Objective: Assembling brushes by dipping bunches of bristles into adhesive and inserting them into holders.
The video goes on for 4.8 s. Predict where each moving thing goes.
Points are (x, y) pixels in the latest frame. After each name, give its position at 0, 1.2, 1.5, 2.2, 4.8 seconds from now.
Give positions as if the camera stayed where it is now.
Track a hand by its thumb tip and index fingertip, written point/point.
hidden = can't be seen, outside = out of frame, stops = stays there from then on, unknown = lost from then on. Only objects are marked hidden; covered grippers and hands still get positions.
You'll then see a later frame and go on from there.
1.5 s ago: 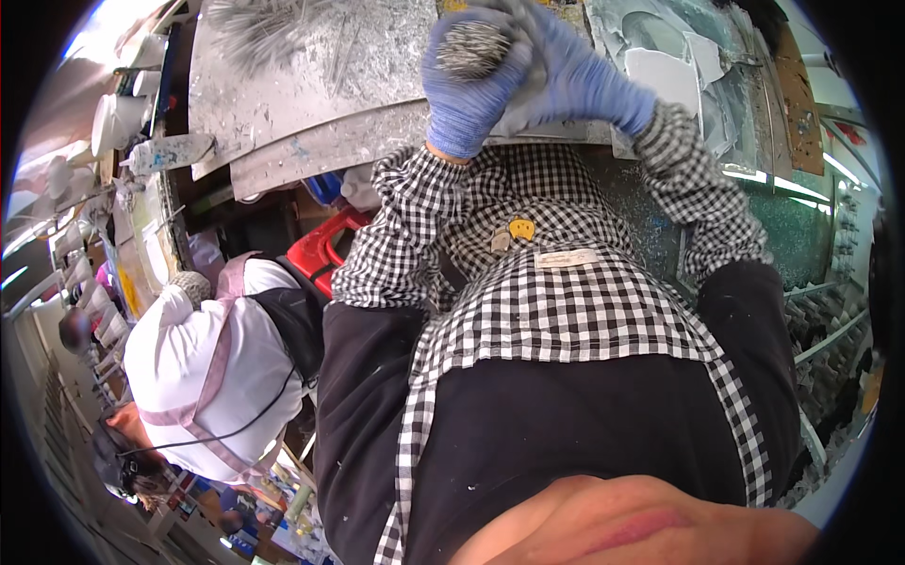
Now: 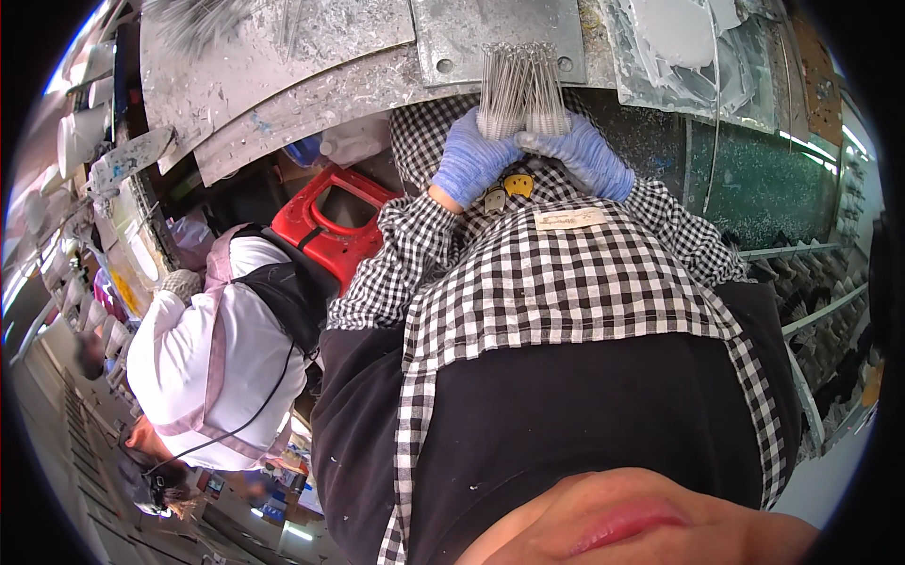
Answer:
bundle of grey bristles: (520, 92) (521, 113) (520, 124) (525, 35) outside
left hand: (536, 140)/(509, 116) (561, 203)/(518, 122) (536, 183)/(515, 119) (560, 40)/outside (565, 15)/outside
right hand: (526, 145)/(515, 128) (522, 183)/(507, 149) (538, 197)/(517, 164) (497, 71)/outside (492, 52)/outside

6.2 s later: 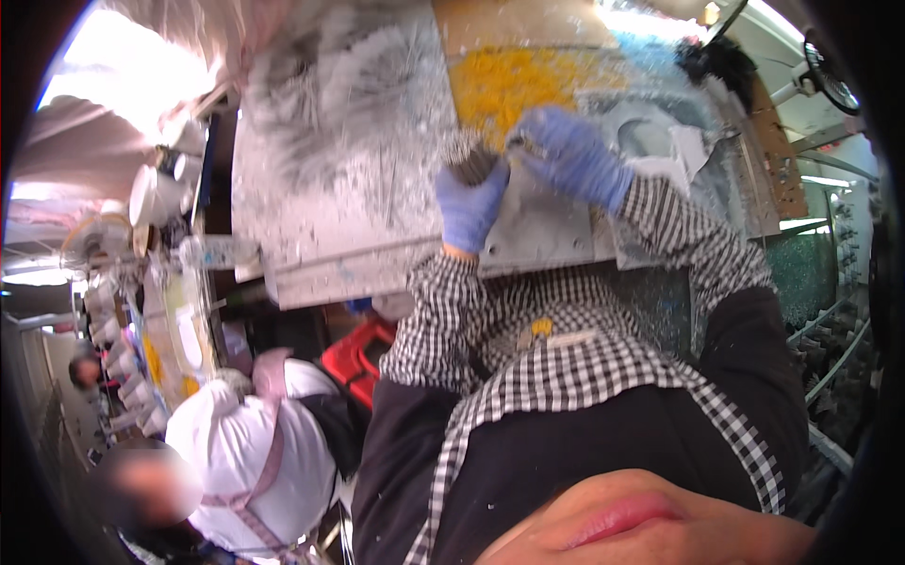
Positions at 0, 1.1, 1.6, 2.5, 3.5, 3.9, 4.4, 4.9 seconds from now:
bundle of grey bristles: (470, 158) (543, 212) (546, 210) hidden (630, 198) (635, 196) (641, 194) (646, 192)
yellow rubber band: (501, 153) (534, 199) (544, 219) hidden hidden hidden hidden hidden
left hand: (500, 167)/(493, 160) (576, 229)/(563, 179) (554, 187)/(542, 128) (616, 181)/(594, 163) (705, 170)/(690, 155) (701, 173)/(684, 156) (697, 176)/(678, 160) (697, 184)/(677, 165)
right hand: (521, 151)/(525, 138) (549, 205)/(520, 173) (549, 201)/(545, 153) (522, 223)/(523, 192) (619, 163)/(628, 136) (616, 171)/(626, 144) (613, 171)/(624, 148) (614, 177)/(627, 158)

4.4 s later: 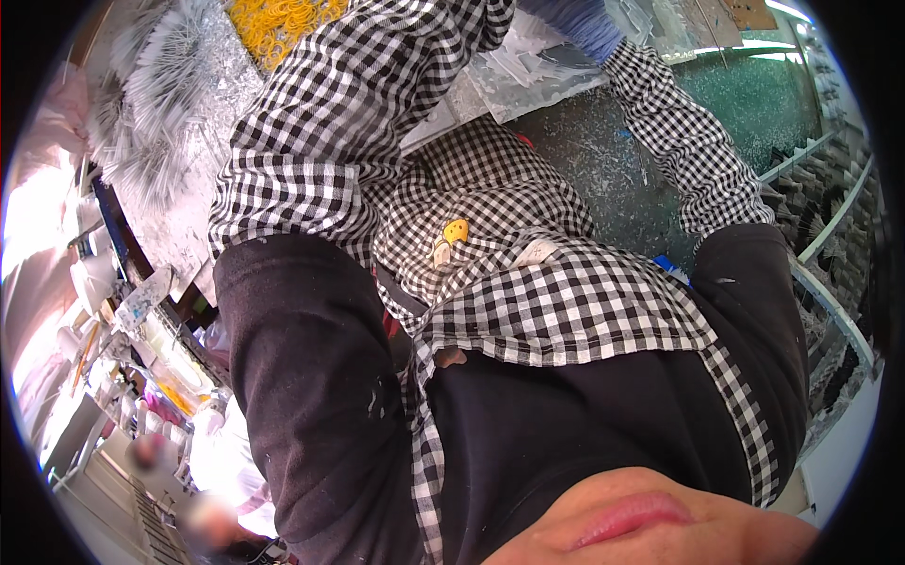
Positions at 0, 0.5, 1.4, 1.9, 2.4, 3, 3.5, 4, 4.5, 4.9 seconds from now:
bundle of grey bristles: (541, 10) (549, 6) (340, 118) (372, 100) (385, 88) (551, 32) (521, 34) (514, 36) (521, 34) (522, 35)
left hand: outside outside (405, 128)/(377, 92) (431, 114)/(382, 84) (415, 116)/(365, 89) outside outside outside outside outside
right hand: outside (507, 3)/outside (442, 227)/(406, 252) (541, 389)/(543, 387) (447, 318)/(406, 317) outside (504, 12)/outside (495, 7)/outside (498, 7)/outside (497, 1)/outside

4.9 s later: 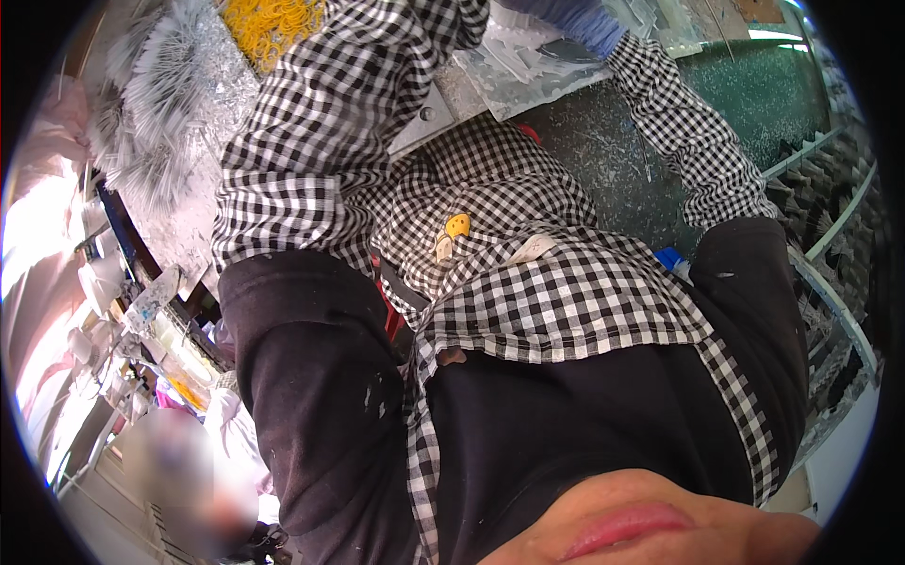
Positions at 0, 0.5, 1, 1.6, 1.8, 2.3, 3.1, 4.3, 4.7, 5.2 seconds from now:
bundle of grey bristles: (520, 21) outside (363, 76) (417, 75) (466, 80) (476, 117) (399, 122) hidden hidden (380, 24)
yellow rubber band: hidden outside hidden hidden hidden (395, 73) hidden hidden hidden hidden
left hand: outside outside/(500, 7) (417, 103)/(379, 76) (448, 107)/(408, 86) (471, 123)/(420, 81) (414, 134)/(448, 61) (408, 107)/(401, 58) outside outside (333, 25)/outside
right hand: outside outside (477, 170)/(449, 166) (477, 127)/(468, 75) (479, 120)/(459, 72) (465, 50)/(420, 48) (431, 112)/(425, 76) (491, 12)/outside (506, 10)/outside (572, 12)/outside

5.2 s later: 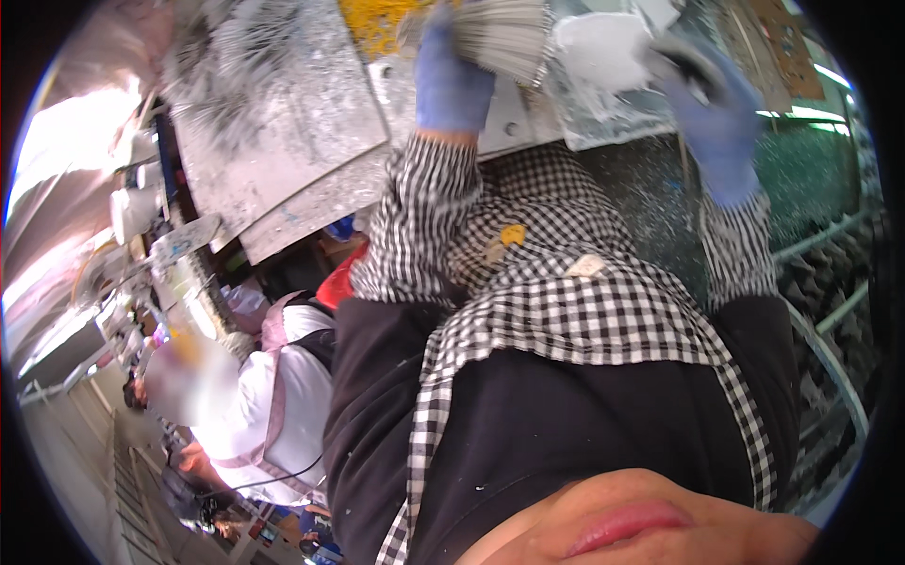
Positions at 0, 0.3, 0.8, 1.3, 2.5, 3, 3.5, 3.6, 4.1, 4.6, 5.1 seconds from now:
bundle of grey bristles: (488, 35) (383, 116) (382, 138) (444, 150) (605, 70) (616, 20) (464, 107) (380, 85) (163, 27) outside outside
yellow rubber band: hidden hidden hidden (401, 130) hidden hidden (408, 76) (324, 61) (156, 30) outside outside
left hand: (450, 23)/outside (347, 132)/(369, 101) (318, 163)/(350, 115) (382, 128)/(411, 103) (606, 37)/(619, 0) (609, 26)/outside (388, 75)/(489, 53) (301, 60)/(372, 20) (164, 2)/(155, 15) outside outside
right hand: (652, 65)/(652, 51) (593, 154)/(598, 145) (545, 171)/(546, 161) (565, 94)/(564, 81) (599, 45)/(596, 15) (606, 45)/(619, 33) outside outside outside outside unknown

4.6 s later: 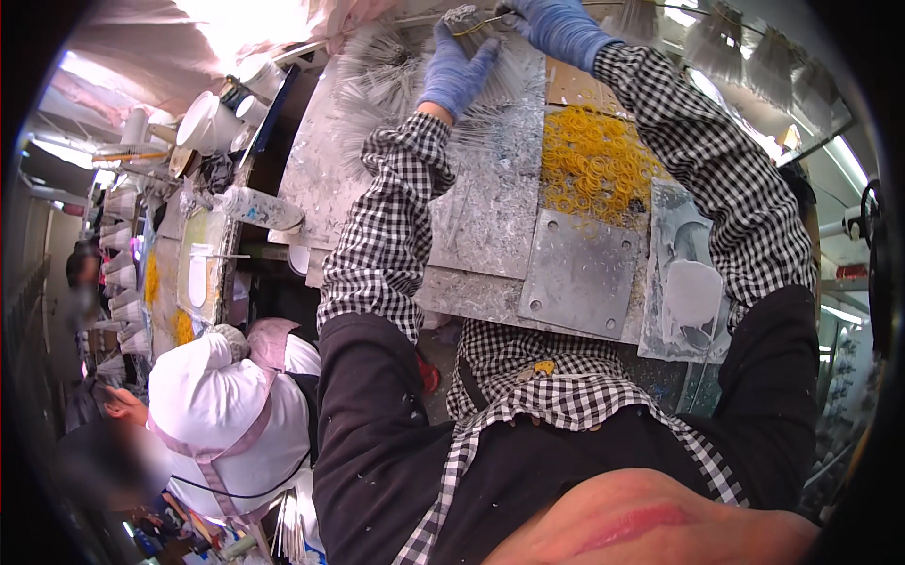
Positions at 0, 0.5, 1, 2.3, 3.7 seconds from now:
bundle of grey bristles: (474, 42) (524, 21) (510, 16) (498, 26) hidden
yellow rubber band: (475, 27) (520, 8) hidden (487, 7) hidden
bundle of grey bristles: (636, 20) (636, 20) (648, 33) (666, 33) hidden
left hand: (500, 47)/(454, 21) (544, 25)/outside (614, 22)/outside (519, 26)/(467, 1) (448, 222)/(446, 199)
right hand: (506, 22)/(506, 17) (686, 36)/(684, 7) (708, 31)/outside (730, 53)/(729, 25) (510, 287)/(490, 281)

